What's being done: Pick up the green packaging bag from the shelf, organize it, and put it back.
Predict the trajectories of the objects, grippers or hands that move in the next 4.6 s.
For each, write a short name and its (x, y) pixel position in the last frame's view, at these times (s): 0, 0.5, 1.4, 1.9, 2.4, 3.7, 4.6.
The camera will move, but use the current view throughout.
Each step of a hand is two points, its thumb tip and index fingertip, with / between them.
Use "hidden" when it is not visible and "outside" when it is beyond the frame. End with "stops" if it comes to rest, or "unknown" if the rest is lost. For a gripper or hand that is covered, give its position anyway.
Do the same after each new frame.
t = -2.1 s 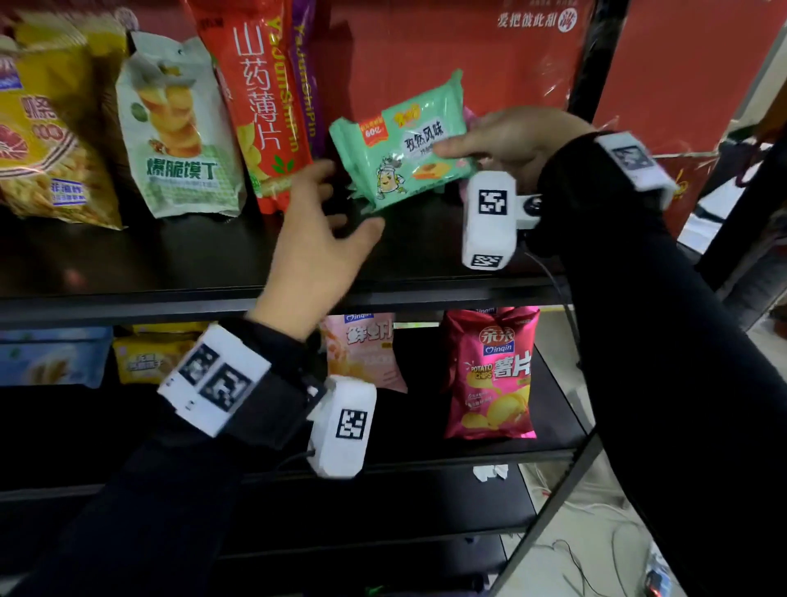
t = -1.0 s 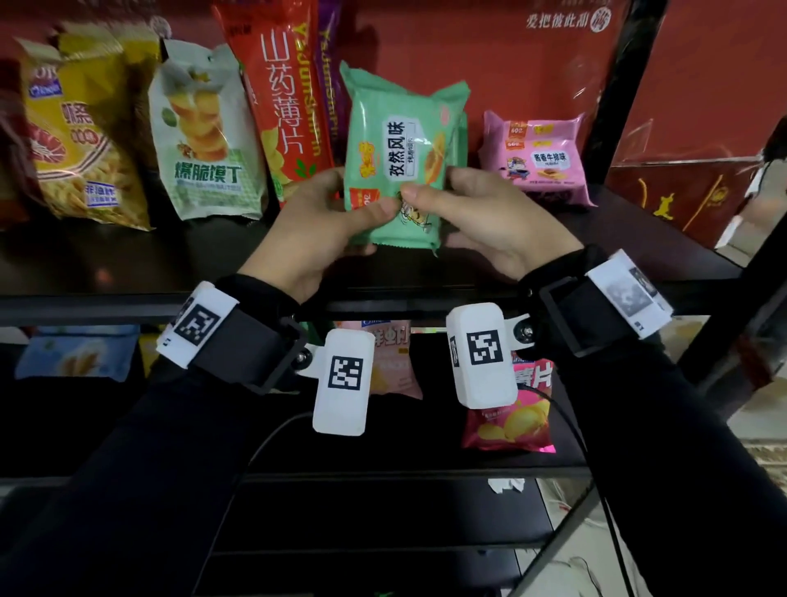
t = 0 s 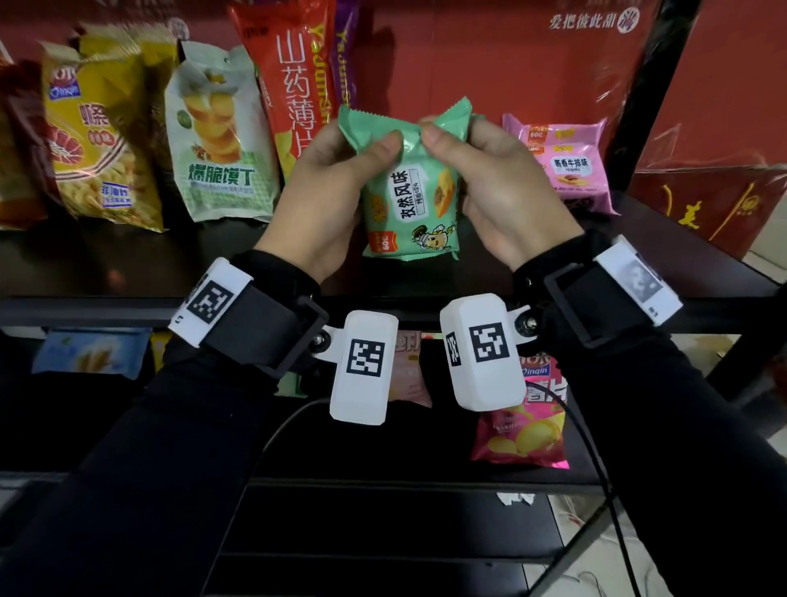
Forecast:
mint green snack bag: (408, 182) (408, 172) (420, 162) (415, 159) (408, 157) (414, 173) (440, 172)
left hand: (396, 150)/(398, 135) (379, 114)/(394, 111) (369, 148)/(386, 135) (340, 144)/(370, 138) (398, 142)/(397, 161) (344, 135)/(381, 144) (387, 173)/(352, 138)
right hand: (423, 137)/(417, 130) (432, 110)/(419, 117) (421, 198)/(429, 116) (458, 136)/(444, 136) (480, 93)/(451, 162) (475, 130)/(454, 137) (499, 107)/(505, 140)

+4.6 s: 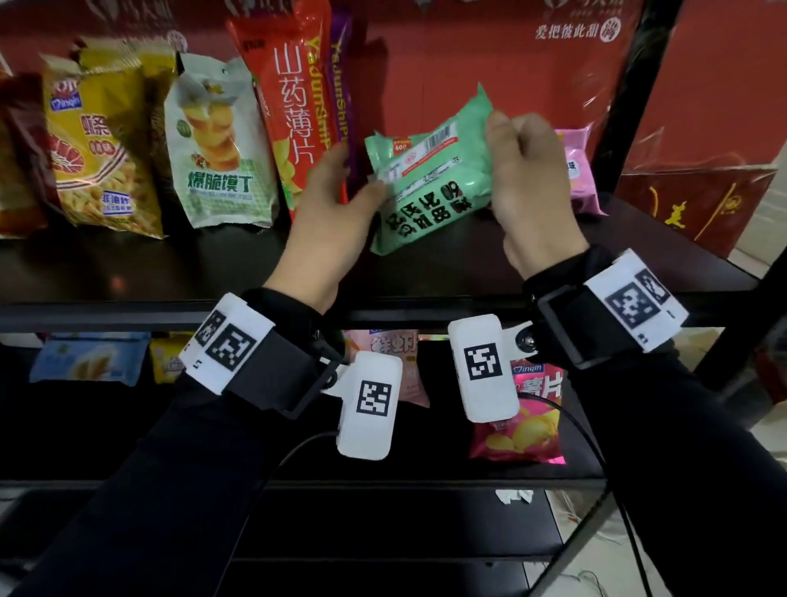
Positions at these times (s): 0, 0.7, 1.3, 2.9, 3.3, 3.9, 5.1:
mint green snack bag: (433, 176) (394, 163) (410, 185) (219, 237) stops
mint green snack bag: (391, 153) (391, 153) (391, 153) (421, 165) (417, 168) (417, 190) (403, 175)
left hand: (382, 178)/(348, 145) (397, 178)/(401, 167) (371, 173)/(381, 174) (412, 243)/(416, 250) (410, 243)/(412, 250) (392, 195)/(374, 183) (382, 209)/(386, 189)
right hand: (488, 114)/(494, 145) (431, 185)/(426, 179) (439, 186)/(437, 175) (448, 142)/(463, 146) (440, 161)/(452, 147) (452, 149)/(466, 137) (404, 203)/(406, 183)

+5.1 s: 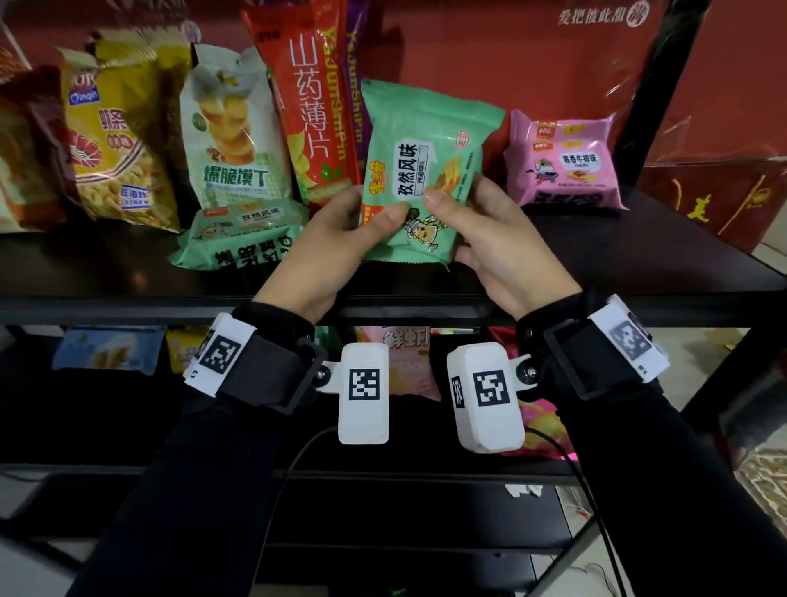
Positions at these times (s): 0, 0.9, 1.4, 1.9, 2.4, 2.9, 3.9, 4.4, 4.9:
mint green snack bag: (421, 170) (426, 182) (426, 176) (437, 162) (433, 184) (432, 187) (429, 171) (440, 147) (440, 150)
left hand: (399, 204)/(403, 184) (418, 145)/(413, 129) (390, 110)/(411, 113) (366, 113)/(404, 162) (415, 194)/(424, 166) (428, 197)/(415, 151) (389, 115)/(401, 116) (434, 100)/(417, 93) (376, 122)/(401, 111)
right hand: (422, 199)/(424, 178) (442, 141)/(433, 135) (454, 111)/(441, 118) (463, 114)/(449, 105) (467, 130)/(460, 109) (440, 176)/(434, 164) (464, 99)/(440, 110) (420, 183)/(416, 111) (489, 118)/(469, 120)

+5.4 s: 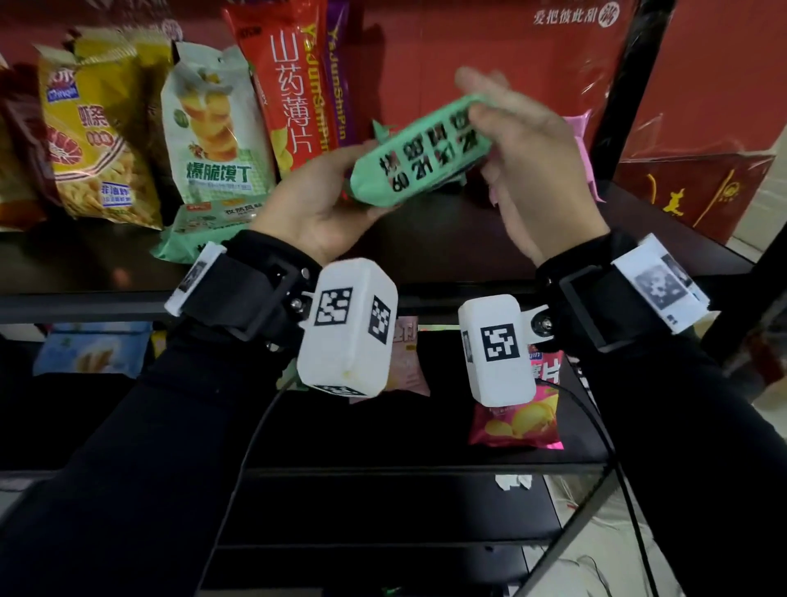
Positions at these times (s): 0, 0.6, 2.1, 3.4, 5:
mint green snack bag: (421, 153) (429, 176) (429, 165) (423, 185) (183, 198)
left hand: (381, 148)/(394, 143) (396, 134)/(377, 134) (356, 154)/(369, 175) (358, 165)/(380, 174) (290, 152)/(306, 135)
right hand: (467, 109)/(452, 86) (461, 155)/(468, 118) (491, 119)/(488, 159) (479, 153)/(478, 182) (425, 215)/(419, 223)

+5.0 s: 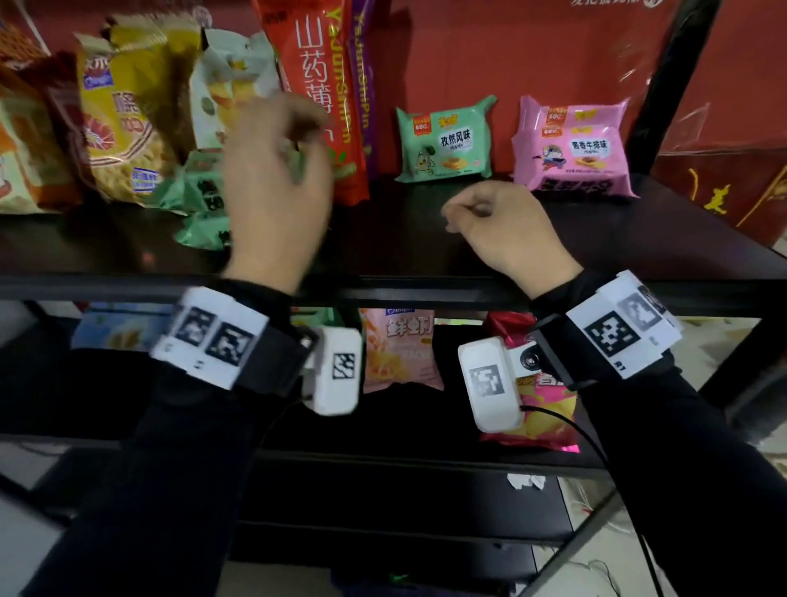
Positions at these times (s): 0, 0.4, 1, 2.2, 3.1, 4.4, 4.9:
mint green snack bag: (203, 185) (228, 178) stops
mint green snack bag: (445, 143) (431, 137) (419, 114) (432, 151) (423, 101) (434, 151) (446, 142)
left hand: (309, 139)/(326, 122) (406, 218)/(418, 220) (407, 195)/(401, 199) (421, 125)/(420, 107) (363, 88)/(418, 145) (428, 121)/(424, 109) (418, 82)/(435, 86)
right hand: (445, 207)/(438, 215) (443, 108)/(448, 88) (435, 115)/(457, 97) (439, 174)/(450, 141) (477, 74)/(456, 90) (457, 103)/(451, 99) (477, 74)/(463, 98)

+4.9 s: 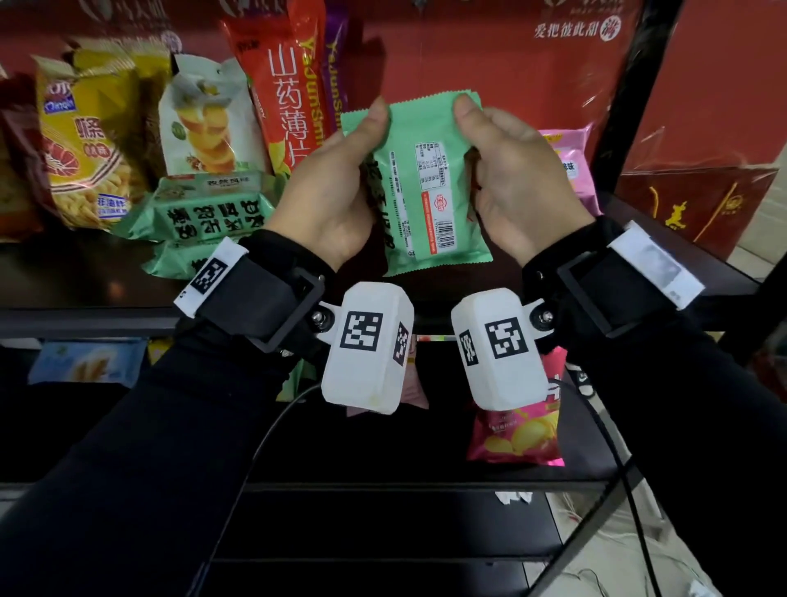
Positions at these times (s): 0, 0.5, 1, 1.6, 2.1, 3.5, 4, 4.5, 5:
mint green snack bag: (424, 182) (434, 176) (438, 167) (436, 185) (424, 183) (419, 154) (413, 166) (413, 172) hidden
left hand: (393, 113)/(410, 117) (397, 99)/(395, 105) (367, 117)/(407, 126) (414, 205)/(411, 158) (389, 177)/(384, 159) (378, 249)/(386, 248) (373, 246)/(378, 246) (372, 244)/(375, 246) (308, 265)/(318, 263)
right hand: (450, 106)/(438, 129) (438, 199)/(445, 134) (462, 132)/(449, 141) (470, 187)/(474, 172) (456, 159)/(466, 143) (437, 130)/(453, 132) (424, 173)/(429, 156) (432, 161)/(443, 151) (267, 160)/(294, 197)

